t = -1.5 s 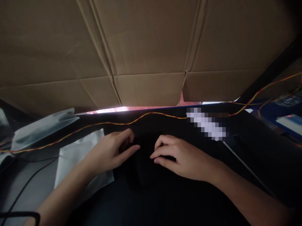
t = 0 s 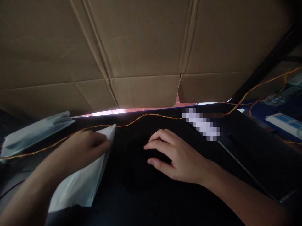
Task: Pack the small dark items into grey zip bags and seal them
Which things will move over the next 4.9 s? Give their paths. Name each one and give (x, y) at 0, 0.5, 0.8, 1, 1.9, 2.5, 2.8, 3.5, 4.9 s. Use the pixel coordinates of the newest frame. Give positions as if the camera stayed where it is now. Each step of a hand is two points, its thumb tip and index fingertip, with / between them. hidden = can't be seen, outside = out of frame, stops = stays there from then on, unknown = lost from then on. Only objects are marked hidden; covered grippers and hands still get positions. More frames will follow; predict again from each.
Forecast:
black fabric garment: (142, 164) (151, 177) (151, 177) (151, 177) (151, 177) (151, 177) (148, 165) (152, 136) (156, 183)
frosted grey zip bag with barcode label: (85, 175) (130, 169) (145, 172) (141, 172) (147, 177) (132, 169) (118, 168) (135, 179) (140, 175)
left hand: (109, 140)/(94, 153) (139, 149)/(125, 168) (142, 170)/(156, 163) (138, 165)/(155, 163) (130, 156)/(143, 162) (109, 144)/(114, 153) (102, 143)/(112, 150) (124, 151)/(127, 159) (151, 194)/(159, 143)
right hand: (150, 161)/(143, 150) (147, 159)/(142, 158) (156, 147)/(151, 151) (153, 152)/(150, 156) (161, 140)/(159, 146) (162, 144)/(159, 148) (159, 172)/(147, 153) (165, 140)/(155, 127) (146, 187)/(135, 174)

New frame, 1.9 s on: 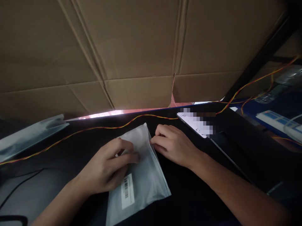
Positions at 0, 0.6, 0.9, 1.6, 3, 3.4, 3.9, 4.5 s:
black fabric garment: (142, 176) (142, 176) (140, 165) (143, 137) (150, 181) (140, 191) (133, 198) (135, 179)
frosted grey zip bag with barcode label: (134, 176) (119, 169) (109, 167) (123, 180) (130, 175) (139, 174) (140, 187) (133, 181)
left hand: (123, 157)/(136, 162) (101, 146)/(106, 154) (95, 145)/(105, 152) (117, 153)/(121, 160) (144, 193)/(151, 144) (150, 175)/(158, 147) (142, 173)/(156, 150) (137, 152)/(142, 138)
right hand: (155, 141)/(153, 146) (155, 144)/(153, 149) (151, 172)/(140, 154) (158, 140)/(147, 128) (140, 187)/(130, 175) (134, 201)/(129, 193) (136, 215)/(127, 201) (150, 171)/(147, 164)

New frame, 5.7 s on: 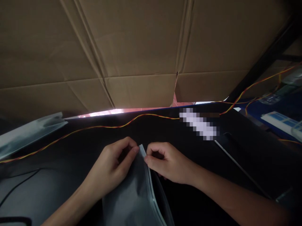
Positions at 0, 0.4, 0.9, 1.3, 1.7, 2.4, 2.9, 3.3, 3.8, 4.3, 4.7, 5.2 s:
black fabric garment: (132, 191) (117, 177) (101, 182) (53, 179) (53, 179) (53, 179) (53, 179) (95, 172) (141, 163) (138, 151) (142, 148) (151, 169)
frosted grey zip bag with barcode label: (132, 193) (116, 180) (98, 178) (49, 185) (49, 185) (49, 185) (49, 185) (93, 173) (135, 163) (133, 154) (137, 149) (148, 178)
left hand: (139, 148)/(137, 158) (117, 130)/(116, 135) (123, 186)/(130, 167) unknown
right hand: (144, 161)/(153, 166) (147, 211)/(157, 209) (150, 148)/(164, 158) (154, 146)/(165, 155) (152, 148)/(150, 133) (149, 163)/(147, 133) (148, 164)/(149, 133) (148, 165)/(149, 133) (152, 158)/(148, 135) (145, 174)/(146, 174) (145, 169)/(150, 170) (163, 133)/(161, 135)

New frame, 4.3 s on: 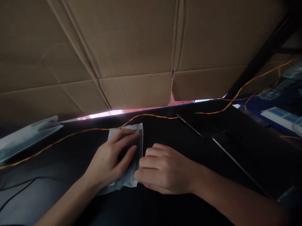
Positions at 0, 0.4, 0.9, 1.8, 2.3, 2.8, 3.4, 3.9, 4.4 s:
black fabric garment: (125, 157) (129, 154) (135, 178) (153, 159) (141, 152) (145, 151) (135, 156) (128, 160) (125, 168)
frosted grey zip bag with barcode label: (123, 158) (128, 153) (138, 185) (119, 171) (72, 192) (54, 191) (26, 186) stops
left hand: (132, 149)/(138, 141) (132, 172)/(126, 185) (152, 220)/outside (136, 158)/(136, 133) (104, 149)/(95, 150) (88, 144)/(89, 137) (125, 166)/(128, 157) (122, 186)/(130, 146) (121, 156)/(125, 151)
right hand: (139, 177)/(141, 178) (136, 174)/(144, 174) (159, 134)/(157, 136) (161, 139)/(166, 141) (154, 137)/(158, 127) (149, 151)/(148, 136) (175, 121)/(168, 115) (178, 120)/(174, 120) (163, 181)/(177, 184)

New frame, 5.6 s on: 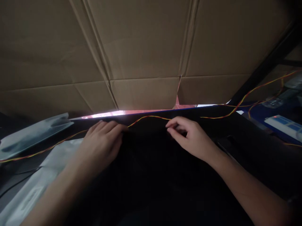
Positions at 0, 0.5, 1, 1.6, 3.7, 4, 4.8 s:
black fabric garment: (149, 160) (154, 172) (150, 174) (153, 170) (165, 166) (167, 168) (169, 165)
left hand: (121, 135)/(128, 131) (134, 206)/(137, 193) (139, 154)/(131, 158) (134, 148)/(125, 152) (127, 185)/(140, 171) (128, 178)/(132, 169) (160, 161)/(159, 158)
right hand: (168, 131)/(165, 130) (179, 225)/(176, 218) (164, 147)/(159, 150) (190, 181)/(207, 189) (203, 157)/(201, 153) (208, 157)/(207, 153) (185, 161)/(178, 151)

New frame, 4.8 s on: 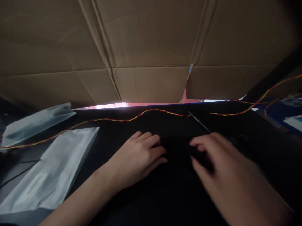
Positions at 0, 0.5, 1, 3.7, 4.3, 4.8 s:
black fabric garment: (175, 164) (160, 168) (156, 168) (148, 175) (146, 174) (167, 126)
frosted grey zip bag with barcode label: (54, 171) (54, 171) (54, 171) (113, 164) (106, 153) (118, 161)
left hand: (164, 159)/(164, 155) (153, 149)/(151, 153) (152, 148)/(152, 151) unknown
right hand: (193, 161)/(186, 149) (192, 146)/(206, 151) (187, 150)/(184, 138) (155, 151)/(155, 156) (155, 202)/(141, 166) (173, 131)/(170, 117)

